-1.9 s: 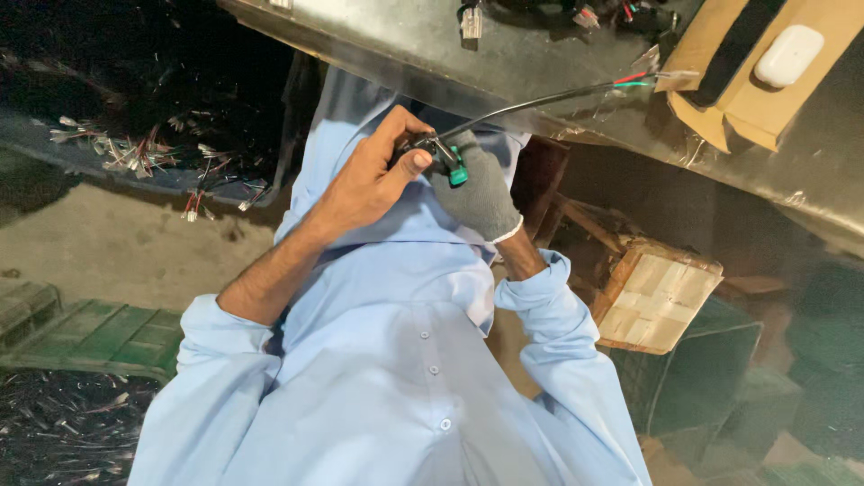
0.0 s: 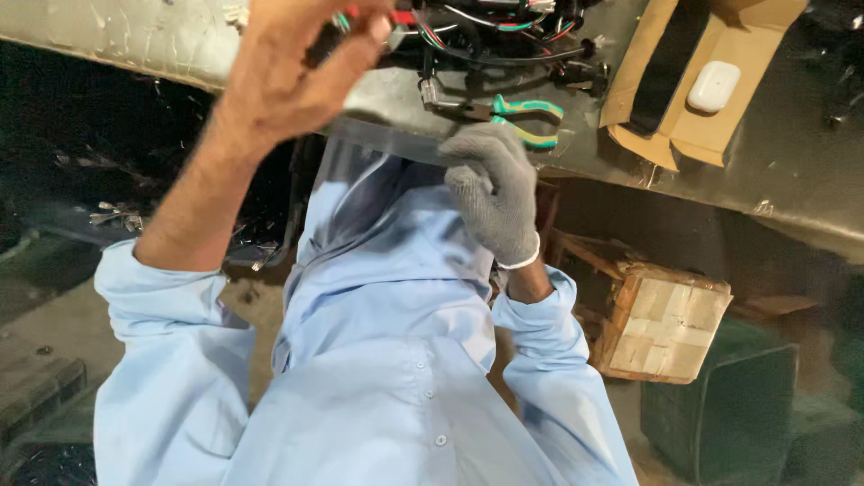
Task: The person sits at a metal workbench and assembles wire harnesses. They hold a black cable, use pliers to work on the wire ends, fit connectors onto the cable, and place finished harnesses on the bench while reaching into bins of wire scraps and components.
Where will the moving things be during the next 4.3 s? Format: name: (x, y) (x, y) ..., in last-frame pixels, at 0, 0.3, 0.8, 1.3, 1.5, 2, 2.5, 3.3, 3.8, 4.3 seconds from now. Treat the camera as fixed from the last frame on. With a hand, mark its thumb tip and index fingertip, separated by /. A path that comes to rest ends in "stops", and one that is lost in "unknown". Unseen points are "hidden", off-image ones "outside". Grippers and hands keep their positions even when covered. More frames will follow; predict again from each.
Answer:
black wire harness: (402, 19) (475, 139) (421, 195) (437, 194) (410, 179) (393, 180) (466, 170) (523, 236) (528, 213) (517, 191)
left hand: (366, 42)/(368, 39) (399, 159)/(398, 132) (372, 190)/(366, 170) (389, 174)/(370, 163) (271, 128)/(264, 113) (221, 108)/(229, 108) (429, 221)/(430, 192) (427, 217)/(422, 192) (439, 228)/(433, 214) (438, 227)/(447, 212)
right hand: (456, 166)/(459, 133) (511, 119)/(484, 126) (452, 216)/(443, 194) (435, 209)/(432, 182) (428, 206)/(424, 173) (420, 213)/(416, 185) (447, 192)/(443, 180) (441, 214)/(453, 203) (439, 219)/(448, 197) (452, 222)/(457, 210)

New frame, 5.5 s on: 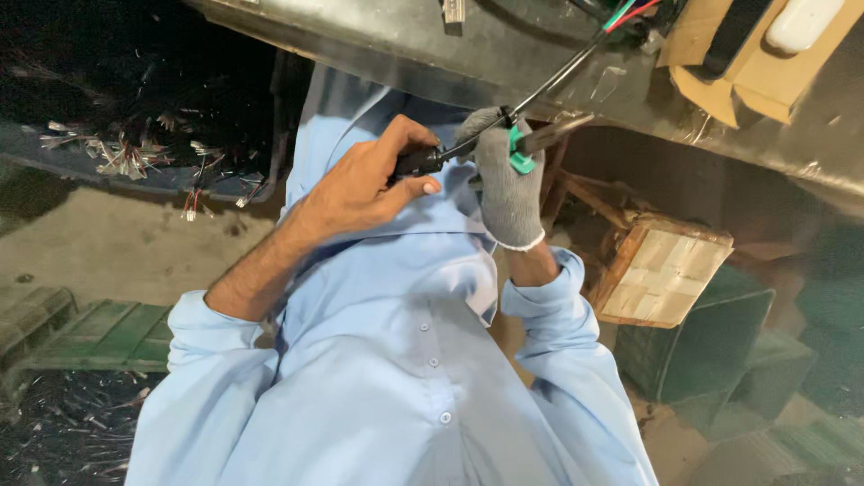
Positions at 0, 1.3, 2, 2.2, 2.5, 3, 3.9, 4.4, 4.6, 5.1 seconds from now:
green-handled pliers: (524, 147) (453, 170) (435, 164) (432, 150) (450, 162) (446, 158) (492, 169) (485, 147) (482, 145) (475, 140)
black wire harness: (520, 108) (493, 84) (489, 85) (486, 82) (504, 91) (501, 79) (425, 114) (423, 55) (444, 86) (451, 91)
left hand: (437, 187)/(426, 143) (426, 165)/(409, 129) (406, 136)/(402, 111) (420, 142)/(400, 101) (421, 157)/(416, 135) (434, 152)/(407, 126) (448, 159)/(455, 132) (403, 81)/(447, 25) (453, 120)/(467, 74) (425, 101)/(481, 59)
right hand: (483, 136)/(472, 128) (435, 181)/(452, 160) (415, 176)/(436, 151) (406, 156)/(427, 141) (418, 155)/(431, 131) (425, 165)/(436, 145) (447, 179)/(449, 156) (449, 139)/(454, 119) (445, 146)/(455, 114) (437, 140)/(453, 103)

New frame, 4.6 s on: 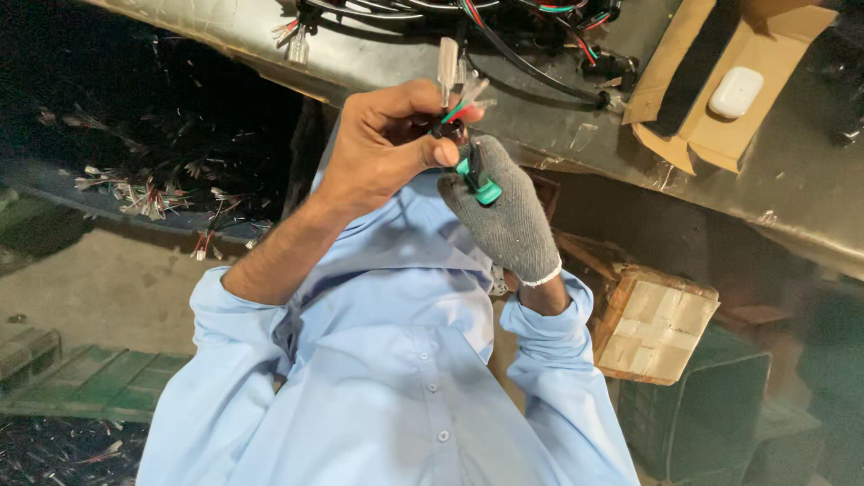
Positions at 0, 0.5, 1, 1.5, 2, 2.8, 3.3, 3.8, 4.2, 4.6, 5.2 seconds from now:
green-handled pliers: (479, 180) (473, 175) (477, 184) (508, 192) (670, 227) (540, 239) (491, 119) (500, 114) stops
black wire harness: (448, 128) (454, 130) (454, 140) (480, 160) (628, 222) hidden hidden hidden hidden hidden hidden
black wire harness: hidden hidden hidden hidden hidden hidden hidden outside (526, 111) (477, 160) (431, 196)
left hand: (455, 155)/(467, 120) (433, 134)/(479, 108) (466, 167)/(463, 137) (475, 188)/(472, 161) (574, 243)/(566, 222) (330, 161)/(326, 157) (254, 53)/(194, 2) outside (446, 212)/(445, 192) (429, 169)/(434, 160) (371, 152)/(341, 138)
right hand: (447, 184)/(456, 158) (439, 179)/(454, 148) (436, 180)/(451, 130) (472, 182)/(482, 162) (660, 193)/(663, 195) (520, 228)/(537, 222) (461, 145)/(500, 90) (472, 160)/(496, 126) (530, 126)/(497, 144) (486, 169)/(461, 176) (432, 214)/(437, 190)

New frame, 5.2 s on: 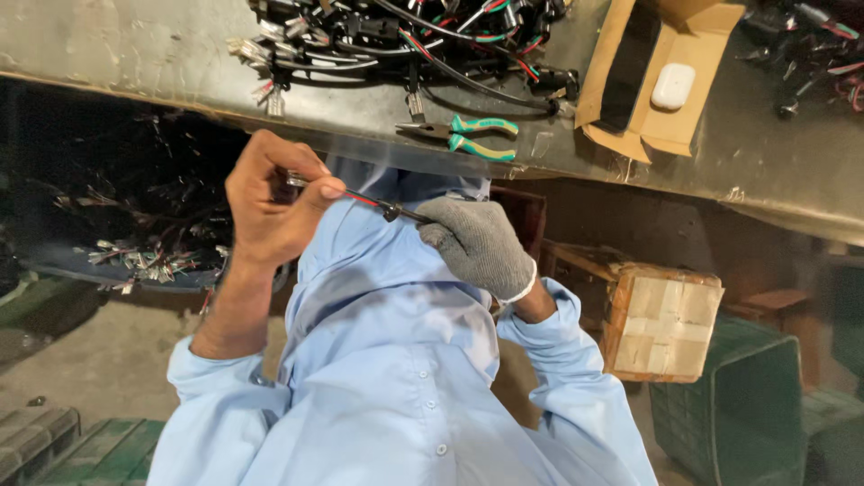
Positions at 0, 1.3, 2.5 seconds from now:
green-handled pliers: (462, 135) (462, 135) (470, 209)
black wire harness: (412, 216) (504, 181) (472, 152)
left hand: (350, 183)/(321, 174) (422, 223)/(427, 204) (411, 219)/(393, 182)
right hand: (416, 233)/(417, 211) (425, 226)/(434, 207) (446, 203)/(457, 193)

